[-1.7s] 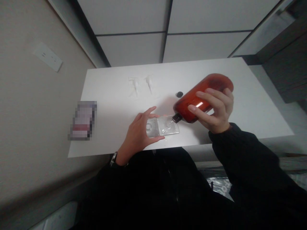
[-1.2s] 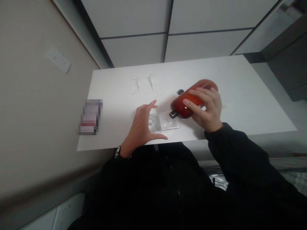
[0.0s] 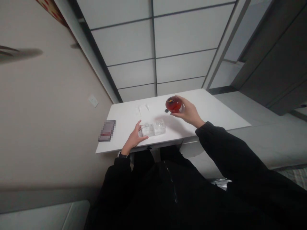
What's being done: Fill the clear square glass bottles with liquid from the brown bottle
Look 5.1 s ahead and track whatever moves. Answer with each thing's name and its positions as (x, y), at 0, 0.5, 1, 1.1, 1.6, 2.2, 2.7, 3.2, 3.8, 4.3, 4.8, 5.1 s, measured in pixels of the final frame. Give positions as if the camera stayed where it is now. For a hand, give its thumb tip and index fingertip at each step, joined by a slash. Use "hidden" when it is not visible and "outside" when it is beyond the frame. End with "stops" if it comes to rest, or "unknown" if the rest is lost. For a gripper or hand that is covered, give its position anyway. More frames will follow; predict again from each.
large brown bottle: (174, 105) (176, 103) (168, 107) (169, 107) (168, 106) (168, 106) (169, 105) (169, 105) (169, 104) (170, 103) (169, 105) (165, 108)
left hand: (149, 135)/(141, 119) (170, 190)/(175, 175) (146, 127)/(138, 116) (151, 131)/(139, 115) (152, 134)/(141, 115) (152, 133)/(142, 115) (152, 133)/(142, 115) (152, 134)/(142, 115) (152, 133)/(142, 115) (151, 134)/(142, 116) (153, 134)/(142, 115) (149, 132)/(140, 116)
right hand: (171, 112)/(174, 94) (171, 113)/(177, 93) (170, 111)/(166, 99) (170, 111)/(164, 101) (170, 110)/(161, 104) (170, 110)/(160, 107) (171, 110)/(160, 107) (172, 110)/(160, 108) (172, 108)/(161, 107) (171, 108)/(161, 106) (171, 109)/(160, 107) (167, 111)/(163, 99)

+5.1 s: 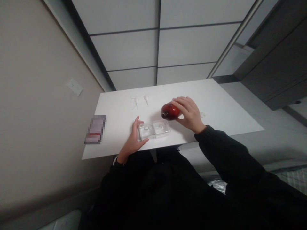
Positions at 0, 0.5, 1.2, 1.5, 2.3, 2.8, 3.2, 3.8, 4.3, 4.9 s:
large brown bottle: (172, 111) (158, 104) (154, 103) (153, 103) stops
right hand: (172, 113)/(171, 100) (159, 107)/(153, 94) (156, 106)/(145, 104) (156, 106)/(144, 105) (156, 107)/(143, 107) (157, 107)/(142, 108) stops

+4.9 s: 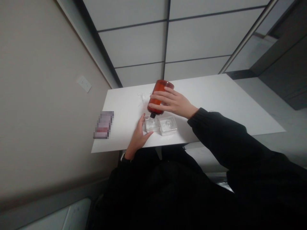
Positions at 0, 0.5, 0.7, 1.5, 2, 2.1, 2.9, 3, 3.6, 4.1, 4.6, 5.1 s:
large brown bottle: (160, 97) (160, 97) (159, 98) (160, 100) (163, 102) (172, 99) (189, 120) (189, 119) (181, 115) (179, 110) stops
black bottle cap: hidden hidden hidden hidden hidden hidden (177, 102) (177, 102) (177, 102) (177, 102) (176, 103) (190, 96)
clear square glass bottle: (151, 125) (151, 125) (151, 125) (151, 125) (151, 125) (151, 125) (159, 126) (159, 125) (154, 117) (150, 116) stops
clear square glass bottle: (167, 125) (167, 125) (167, 125) (167, 125) (167, 125) (167, 125) (170, 125) (170, 123) (164, 117) (162, 115) stops
right hand: (165, 104)/(148, 105) (164, 102)/(147, 106) (163, 102)/(146, 106) (162, 104)/(146, 105) (165, 108)/(159, 90) (169, 111)/(171, 88) (182, 126)/(192, 108) (181, 127)/(190, 110) (175, 125)/(181, 109) (185, 118)/(191, 101) (176, 105)/(171, 102) (186, 98)/(190, 94)

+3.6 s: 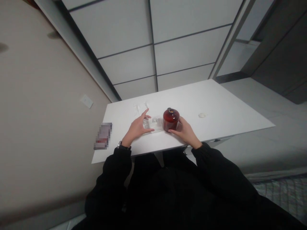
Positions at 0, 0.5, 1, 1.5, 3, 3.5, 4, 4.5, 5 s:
black bottle cap: (169, 109) (169, 109) (169, 110) (175, 104) hidden (175, 114) (169, 108) stops
white pump head: (138, 108) (138, 108) (138, 108) (138, 108) (138, 108) (138, 108) (138, 108) (135, 106) (132, 103)
left hand: (153, 131)/(149, 109) (152, 129)/(148, 108) (151, 132)/(147, 109) (152, 133)/(147, 109) (153, 126)/(150, 117) (153, 125)/(150, 120) (151, 127)/(147, 111) (136, 106)/(138, 101) (132, 105)/(134, 98)
right hand: (168, 130)/(172, 115) (176, 123)/(179, 107) (168, 111)/(164, 110) (170, 105)/(173, 102) unknown

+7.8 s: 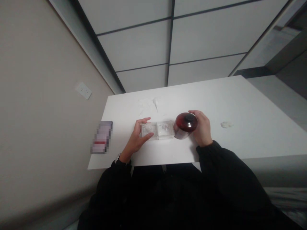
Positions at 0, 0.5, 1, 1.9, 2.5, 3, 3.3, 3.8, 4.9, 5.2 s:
right hand: (194, 111)/(190, 114) (194, 111)/(191, 114) (194, 110)/(190, 113) (191, 112)/(189, 115) (188, 112)/(187, 116) (188, 113)/(187, 115) (188, 112)/(187, 116) (187, 114)/(186, 116) stops

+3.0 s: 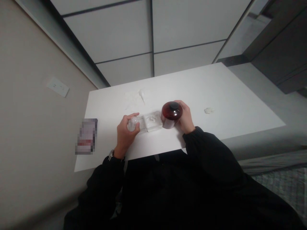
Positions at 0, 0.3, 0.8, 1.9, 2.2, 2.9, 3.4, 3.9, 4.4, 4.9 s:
white pump head: (141, 95) (141, 95) (141, 95) (141, 95) (141, 95) (141, 95) (141, 95) (142, 96) (145, 100) (151, 107)
left hand: (139, 123)/(135, 121) (140, 122)/(137, 120) (140, 123)/(136, 119) (139, 123)/(137, 119) (139, 123)/(137, 119) (140, 122)/(137, 118) (124, 109)/(124, 102) (143, 94)/(143, 89) (142, 103)/(147, 91) (146, 108)/(151, 99)

